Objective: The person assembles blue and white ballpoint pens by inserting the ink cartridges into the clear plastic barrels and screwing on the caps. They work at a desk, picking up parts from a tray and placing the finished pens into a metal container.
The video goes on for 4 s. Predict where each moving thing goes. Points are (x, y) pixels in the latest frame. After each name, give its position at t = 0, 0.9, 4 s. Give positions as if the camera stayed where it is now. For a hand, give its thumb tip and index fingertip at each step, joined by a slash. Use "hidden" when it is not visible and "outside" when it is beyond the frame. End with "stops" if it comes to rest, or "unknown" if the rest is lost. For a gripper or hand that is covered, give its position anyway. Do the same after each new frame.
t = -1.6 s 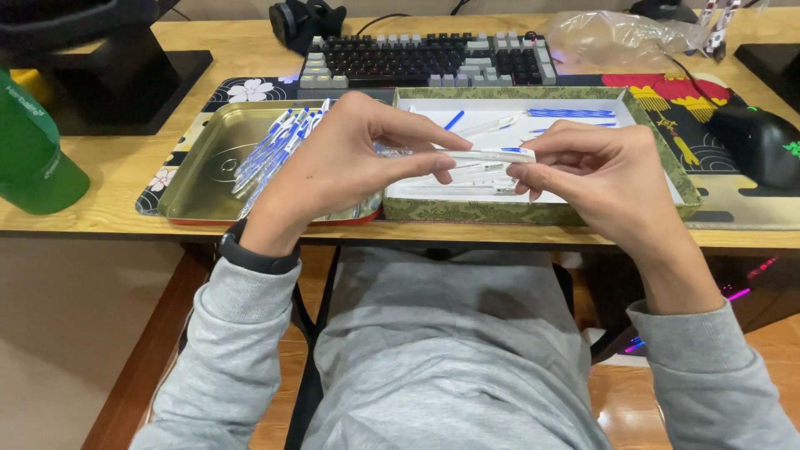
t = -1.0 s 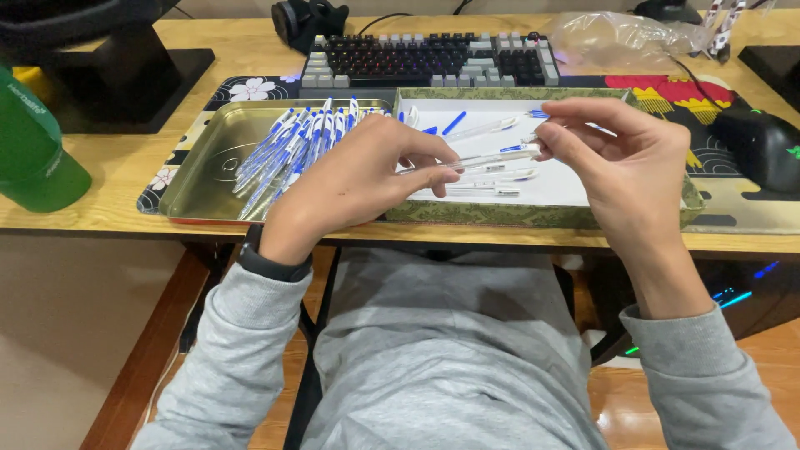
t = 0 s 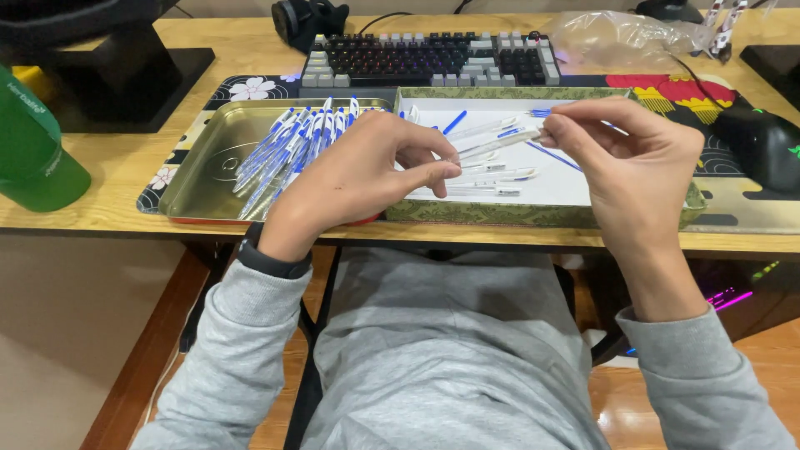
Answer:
left hand: (461, 170)/(455, 185) (457, 167)/(449, 184) (471, 178)/(463, 202)
right hand: (545, 119)/(557, 114) (540, 135)/(552, 124) unknown

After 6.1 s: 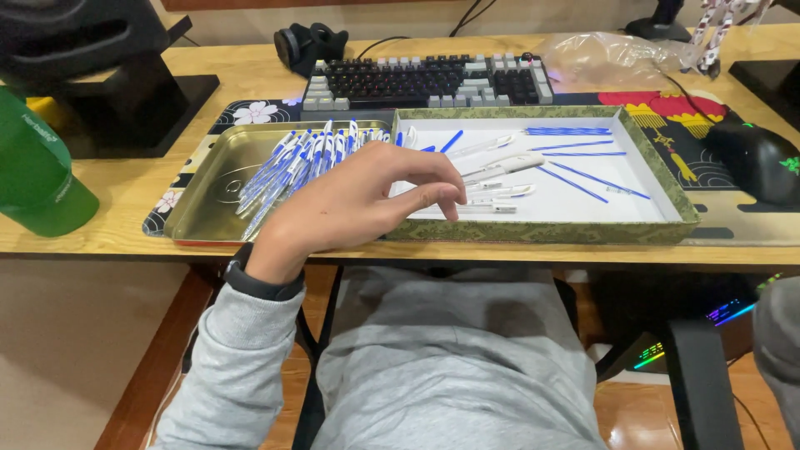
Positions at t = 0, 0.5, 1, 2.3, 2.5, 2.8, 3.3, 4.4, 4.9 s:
clear pen barrel with white clip: (482, 174) (482, 166) (471, 160) (443, 163) (443, 168) (430, 142) (451, 160) (435, 179) (437, 182)
thin blue ink cartridge: (572, 184) (572, 184) (572, 184) (572, 184) (572, 184) (572, 184) (572, 184) (570, 153) (522, 154)
left hand: (459, 186)/(463, 210) (454, 184)/(458, 207) (442, 182)/(447, 202) (425, 179)/(402, 209) (425, 177)/(409, 201) (414, 156)/(411, 170) (427, 184)/(419, 188) (416, 186)/(416, 198) (420, 183)/(419, 195)

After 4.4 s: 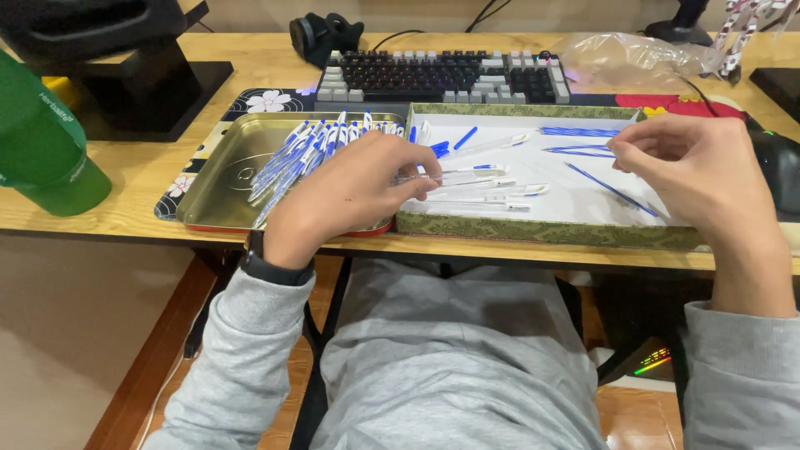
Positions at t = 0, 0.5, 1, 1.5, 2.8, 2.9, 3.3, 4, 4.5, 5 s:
clear pen barrel with white clip: (452, 175) (454, 178) (479, 140) (475, 177) (468, 146) (469, 142) (477, 149) (506, 168) (496, 167) (492, 171)
thin blue ink cartridge: (594, 154) (546, 153) (515, 152) (526, 144) (637, 107) (642, 104) (611, 118) (494, 174) (485, 172) (482, 173)
left hand: (433, 181)/(431, 193) (437, 179)/(435, 191) (459, 160)/(452, 171) (468, 190)/(471, 196) (447, 160)/(451, 175) (447, 159)/(452, 176) (456, 166)/(457, 178) (483, 188)/(484, 198) (477, 186)/(473, 201) (473, 185)/(478, 199)
right hand: (622, 151)/(613, 159) (598, 141)/(577, 140) (541, 149)/(535, 145) (540, 146)/(536, 143) (605, 99)/(564, 123) (605, 96)/(566, 122) (571, 116)/(544, 135) (523, 174)/(509, 149) (482, 118)/(469, 120) (498, 133)/(478, 158)

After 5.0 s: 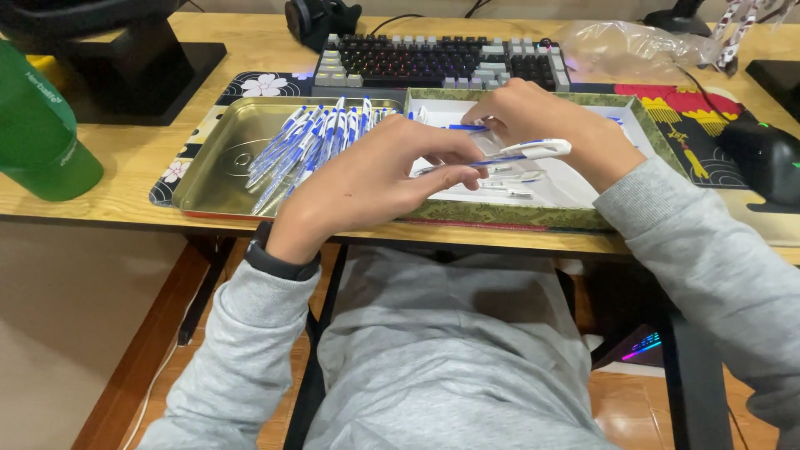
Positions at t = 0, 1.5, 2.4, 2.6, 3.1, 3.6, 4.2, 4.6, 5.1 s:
clear pen barrel with white clip: (498, 159) (493, 147) (476, 144) (470, 141) (477, 145) (482, 141) (491, 150) (491, 148) (483, 143)
thin blue ink cartridge: (488, 161) (483, 152) (468, 147) (462, 143) (470, 147) (474, 145) (481, 153) (482, 152) (475, 147)
blue pen plunger: (469, 127) (550, 141) (582, 120) (581, 115) (566, 136) (599, 118) (624, 105) (614, 104) (578, 124)
left hand: (478, 173)/(482, 187) (473, 164)/(482, 171) (458, 159)/(438, 188) (455, 155)/(423, 188) (461, 161)/(444, 185) (464, 161)/(453, 180) (471, 169)/(461, 187) (472, 167)/(462, 188) (463, 163)/(452, 184)
right hand: (499, 121)/(478, 146) (520, 154)/(520, 145) (572, 110)/(531, 116) (586, 100)/(543, 108) (551, 111)/(508, 128) (585, 97)/(551, 103) (620, 82)/(570, 84) (607, 82)/(590, 94) (569, 104)/(563, 114)

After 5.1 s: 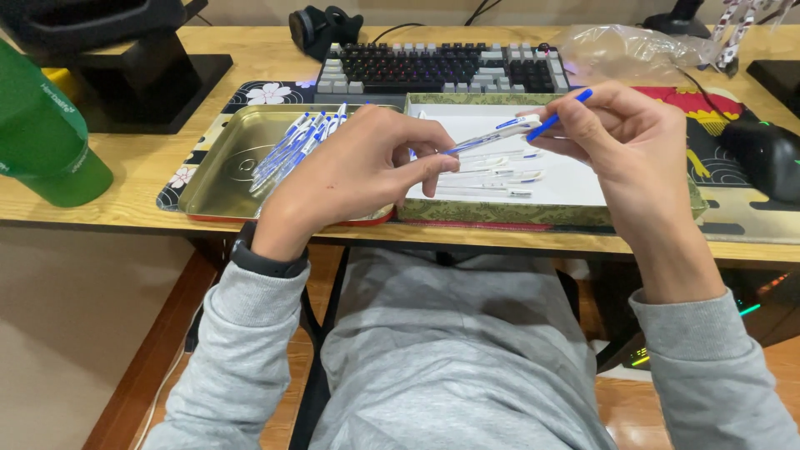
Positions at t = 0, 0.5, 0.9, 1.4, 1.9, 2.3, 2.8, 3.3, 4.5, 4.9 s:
clear pen barrel with white clip: (475, 141) (483, 143) (464, 116) (461, 120) (464, 128) (469, 125) (462, 124) (461, 122) (462, 151) (453, 143)
thin blue ink cartridge: (468, 145) (475, 147) (457, 120) (454, 124) (458, 132) (462, 130) (456, 128) (454, 127) (460, 152) (451, 144)
blue pen plunger: (559, 115) (578, 92) (562, 93) (542, 113) (540, 114) (544, 111) (563, 98) (555, 104) (550, 121) (543, 119)
left hand: (455, 161)/(446, 182) (464, 162)/(457, 183) (447, 139)/(439, 158) (444, 141)/(437, 161) (449, 147)/(439, 167) (451, 148)/(437, 171) (445, 149)/(434, 169) (445, 146)/(432, 169) (460, 160)/(479, 151) (453, 152)/(474, 146)
right hand: (560, 102)/(555, 113) (578, 92)/(569, 78) (564, 91)/(563, 94) (540, 114)/(531, 112) (540, 111)/(526, 106) (539, 109)/(534, 111) (556, 90)/(537, 96) (558, 90)/(532, 105) (552, 110)/(510, 110) (538, 103)/(493, 128)

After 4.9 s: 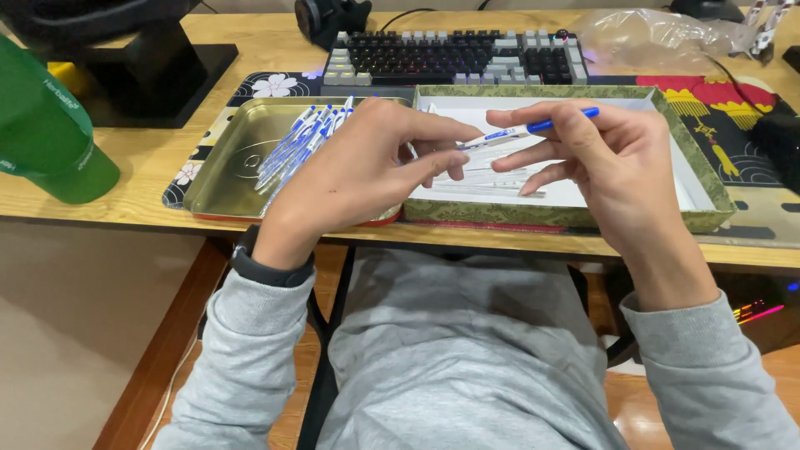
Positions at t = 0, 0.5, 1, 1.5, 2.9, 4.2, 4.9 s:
clear pen barrel with white clip: (465, 145) (468, 143) (486, 155) (485, 142) (489, 160) (491, 169) (482, 152)
thin blue ink cartridge: (462, 146) (464, 144) (478, 155) (477, 143) (481, 161) (488, 169) (479, 153)
blue pen plunger: (562, 120) (556, 127) (595, 149) (584, 124) (571, 159) (562, 159) hidden
left hand: (464, 155)/(487, 149) (466, 152)/(493, 139) (483, 158)/(494, 184) (488, 153)/(516, 134) (492, 169)/(515, 163) (490, 173)/(492, 185) (501, 162)/(461, 179)
right hand: (558, 103)/(508, 128) (538, 109)/(495, 145) (628, 112)/(501, 108) (622, 101)/(530, 116) (586, 151)/(545, 150) (564, 163)/(522, 154) (545, 124)/(535, 143)

